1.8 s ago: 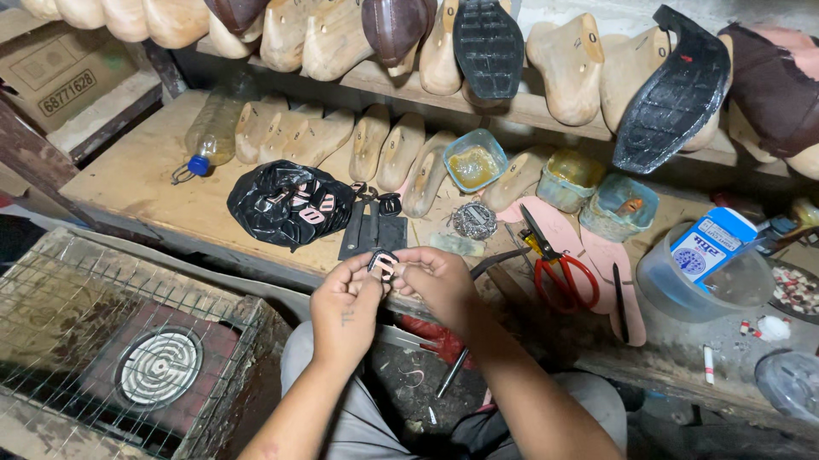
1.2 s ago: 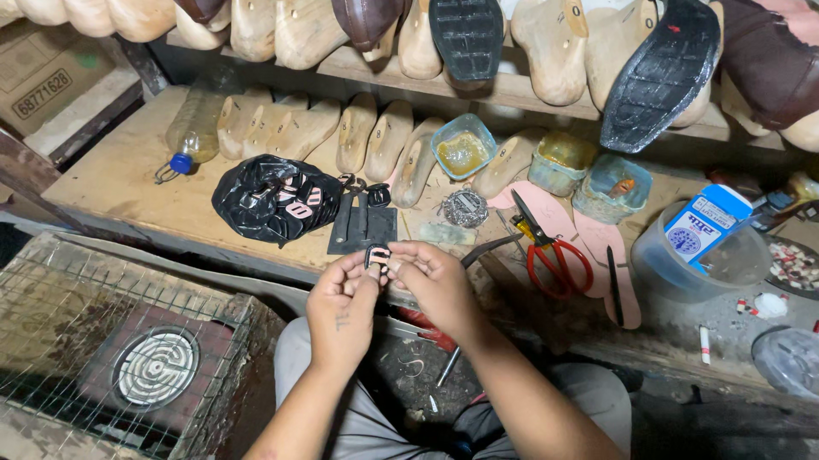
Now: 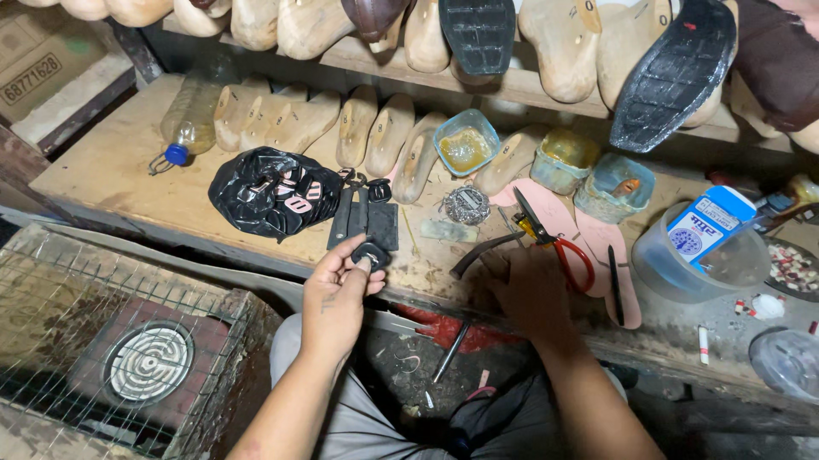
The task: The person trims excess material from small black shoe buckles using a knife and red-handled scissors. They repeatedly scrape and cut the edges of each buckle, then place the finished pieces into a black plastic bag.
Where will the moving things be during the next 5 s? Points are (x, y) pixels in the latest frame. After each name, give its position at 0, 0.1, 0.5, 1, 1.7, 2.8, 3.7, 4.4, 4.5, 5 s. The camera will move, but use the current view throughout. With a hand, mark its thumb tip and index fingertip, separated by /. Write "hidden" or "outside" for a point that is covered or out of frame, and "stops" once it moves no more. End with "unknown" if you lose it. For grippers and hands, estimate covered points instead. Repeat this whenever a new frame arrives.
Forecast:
black shoe buckle: (371, 254) (375, 254) (379, 259) (388, 273) (390, 279) (394, 278) (388, 263) (395, 268) stops
cobbler's hammer: (496, 266) (498, 264) (483, 274) (458, 275) (420, 322) (419, 312) (463, 254) (441, 264) (441, 260) (482, 303)
left hand: (367, 261)/(367, 239) (369, 260)/(359, 239) (373, 264)/(373, 243) (387, 274)/(397, 258) (377, 286)/(387, 269) (378, 284)/(388, 266) (372, 273)/(378, 249) (385, 277)/(389, 255) stops
right hand: (489, 276)/(502, 265) (491, 278)/(504, 261) (465, 287)/(464, 268) (436, 292)/(440, 272) (400, 311)/(412, 308) (402, 312)/(414, 310) (447, 271)/(457, 266) (422, 277)/(422, 267) (430, 273)/(424, 257) (477, 265)/(468, 270)

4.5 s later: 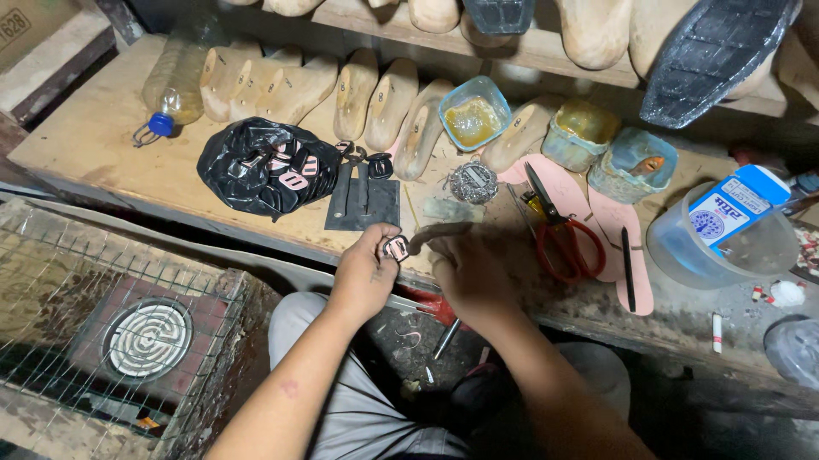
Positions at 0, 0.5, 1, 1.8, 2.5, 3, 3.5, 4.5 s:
black shoe buckle: (397, 248) (397, 252) (403, 251) (441, 294) (397, 251) (394, 250) (396, 249) (395, 257)
cobbler's hammer: (445, 245) (488, 290) (451, 304) (459, 333) (451, 272) (447, 272) (441, 274) (434, 259)
left hand: (387, 259)/(394, 233) (389, 264)/(394, 237) (397, 257)/(398, 227) (429, 296)/(443, 273) (394, 255)/(393, 251) (382, 249)/(390, 242) (386, 250)/(393, 241) (389, 260)/(380, 253)
right hand: (433, 255)/(427, 238) (482, 248)/(473, 253) (460, 265)/(449, 259) (496, 261)/(461, 299) (441, 288)/(440, 272) (433, 292)/(433, 274) (420, 278)/(421, 268) (429, 278)/(422, 257)

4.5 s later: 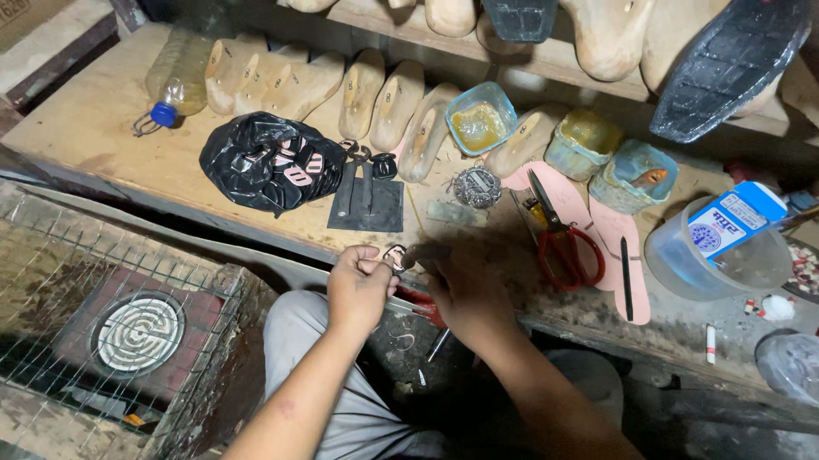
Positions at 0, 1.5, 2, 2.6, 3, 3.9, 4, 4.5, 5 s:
black shoe buckle: (395, 258) (383, 262) (378, 256) (382, 166) stops
cobbler's hammer: (435, 262) (455, 259) (452, 262) (460, 267) stops
red-handled scissors: (557, 227) (557, 227) (557, 227) (557, 227) (557, 227) (557, 227) (551, 224) (566, 218) (442, 281)
left hand: (389, 261)/(380, 253) (378, 272)/(376, 262) (369, 268)/(359, 247) (349, 164)/(347, 149) (316, 175)/(306, 158) (342, 242)/(336, 217) (342, 250)/(336, 221) (335, 257)/(347, 244) (362, 246)/(358, 236)
right hand: (430, 281)/(424, 259) (460, 273)/(461, 242) (456, 275)/(462, 252) (458, 282)/(462, 255) (455, 282)/(460, 260) (491, 245)/(491, 235) (545, 232)/(551, 229) (560, 240)/(584, 233) (439, 306)/(433, 299)

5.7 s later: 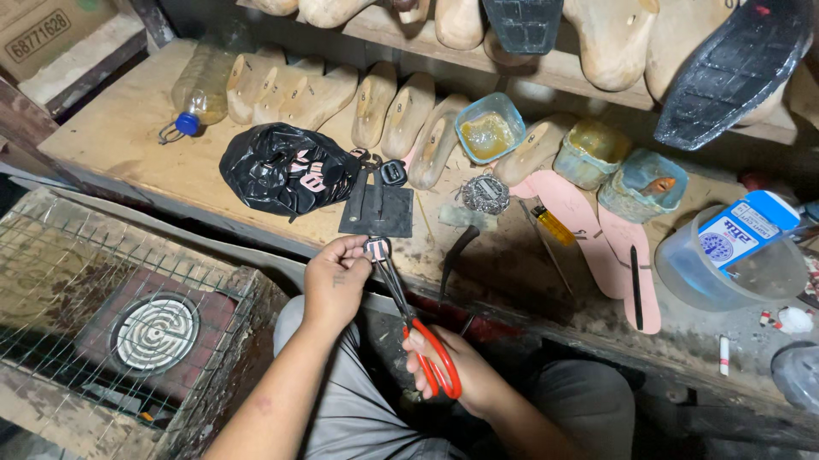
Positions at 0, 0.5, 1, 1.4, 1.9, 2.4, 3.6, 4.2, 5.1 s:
red-handled scissors: (411, 321) (409, 318) (401, 302) (404, 301) (407, 320) (415, 316) (403, 312) (404, 315) (415, 313)
left hand: (367, 256)/(368, 240) (369, 262)/(372, 250) (373, 252)/(376, 246) (373, 253)/(375, 245) (375, 246)/(374, 242) (374, 251)/(375, 245) (375, 252)/(376, 249) (375, 253)/(376, 250) (373, 255)/(383, 236)
right hand: (417, 335)/(406, 347) (409, 330)/(408, 346) (396, 312)/(400, 330) (402, 315)/(403, 330) (408, 338)/(408, 350) (419, 332)/(412, 341) (397, 329)/(402, 338) (394, 331)/(411, 340) (416, 326)/(414, 341)

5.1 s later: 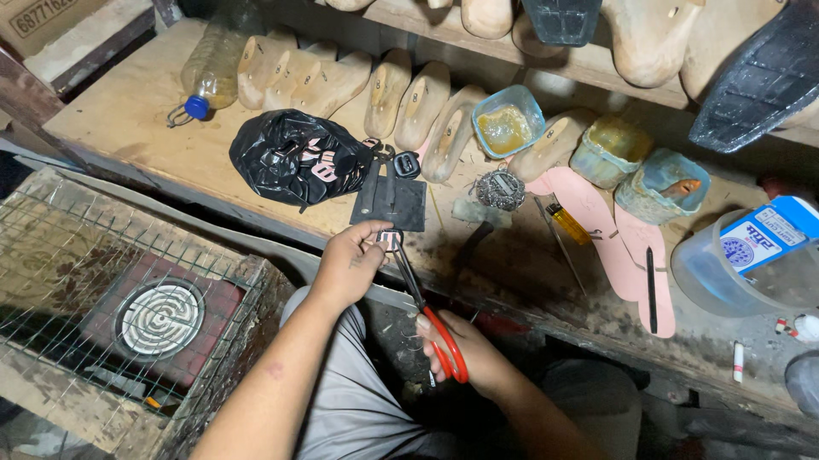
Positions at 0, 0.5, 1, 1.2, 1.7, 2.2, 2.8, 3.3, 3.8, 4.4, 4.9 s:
red-handled scissors: (424, 308) (413, 296) (407, 294) (407, 295) (407, 301) (408, 306) (417, 316) (418, 305) (414, 302) stops
left hand: (382, 247)/(393, 229) (381, 244)/(389, 229) (382, 242)/(384, 226) (380, 243)/(381, 229) (380, 243)/(378, 228) (380, 244)/(380, 232) (379, 252)/(379, 230) (380, 239)/(376, 231) (382, 240)/(380, 230) (381, 239)/(379, 233) (383, 243)/(382, 237)
right hand: (423, 320)/(420, 336) (407, 303)/(416, 325) (404, 307)/(397, 319) (405, 310)/(399, 323) (403, 317)/(406, 337) (393, 318)/(405, 334) (427, 327)/(407, 340) (417, 320)/(412, 328) (409, 316)/(413, 333) (403, 317)/(410, 332) (399, 318)/(409, 332)

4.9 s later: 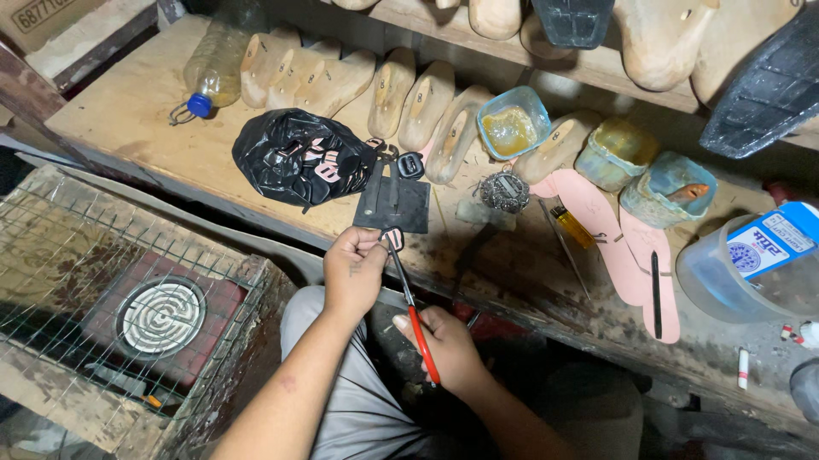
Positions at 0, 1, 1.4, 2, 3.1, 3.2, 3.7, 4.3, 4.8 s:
black shoe buckle: (393, 239) (389, 239) (389, 241) (389, 244) (413, 296) (414, 298) (366, 259) (366, 270) (366, 272)
red-handled scissors: (412, 307) (420, 309) (418, 307) (418, 308) (459, 277) (458, 275) (417, 335) (428, 339) (422, 341)
left hand: (385, 243)/(384, 238) (381, 240)/(383, 234) (382, 242)/(385, 237) (380, 246)/(384, 238) (402, 298)/(407, 290) (401, 296)/(404, 292) (346, 259)/(356, 262) stops
right hand: (401, 319)/(410, 333) (413, 320)/(422, 340) (413, 320)/(418, 341) (407, 322)/(416, 334) (421, 308)/(441, 286) (427, 311)/(442, 287) (433, 360)/(409, 356) (441, 362)/(423, 366) (423, 367)/(421, 363)

